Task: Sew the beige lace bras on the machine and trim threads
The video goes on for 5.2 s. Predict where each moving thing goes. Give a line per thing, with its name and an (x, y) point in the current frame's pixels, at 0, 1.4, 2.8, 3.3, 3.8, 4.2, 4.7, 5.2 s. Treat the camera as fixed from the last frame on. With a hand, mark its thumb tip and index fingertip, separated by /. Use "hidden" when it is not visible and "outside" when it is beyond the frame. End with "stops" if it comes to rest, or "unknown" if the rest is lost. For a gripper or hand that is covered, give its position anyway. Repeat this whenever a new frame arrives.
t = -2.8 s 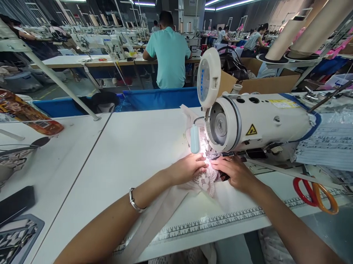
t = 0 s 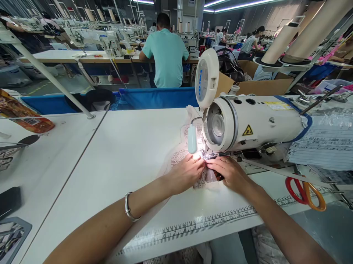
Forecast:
beige lace bra: (194, 155) (186, 144) (177, 135) (178, 134) (179, 134) (178, 197) outside outside
black thread snips: (218, 176) hidden hidden hidden hidden (196, 191) outside outside
left hand: (200, 170)/(201, 171) (194, 166)/(205, 165) (193, 153)/(200, 152) (192, 153)/(199, 152) (173, 144)/(175, 139) (172, 199)/(179, 190) outside outside

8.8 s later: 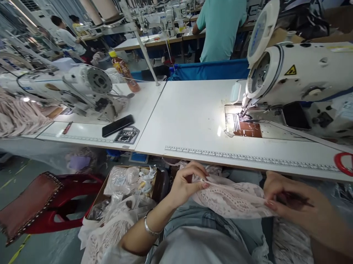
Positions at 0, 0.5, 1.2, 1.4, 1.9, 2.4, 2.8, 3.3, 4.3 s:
beige lace bra: (232, 198) (230, 203) (234, 197) (235, 196) (237, 197) (238, 202) (237, 202) (238, 205) (262, 230)
black thread snips: (287, 199) (254, 199) (271, 194) (273, 192) (273, 193) (270, 191) (259, 189) (247, 186) outside
left hand: (211, 187)/(208, 184) (242, 197)/(234, 197) (234, 192)/(229, 195) (234, 191)/(225, 194) (234, 195)/(230, 187) (247, 189)/(238, 195) (248, 186)/(244, 190) (248, 190)/(244, 197) (229, 218)/(228, 217)
right hand: (266, 200)/(273, 208) (235, 194)/(240, 201) (252, 192)/(251, 195) (255, 187)/(256, 196) (250, 185)/(259, 190) (250, 181)/(247, 185) (260, 180)/(249, 191) (243, 182)/(243, 185) outside/(311, 259)

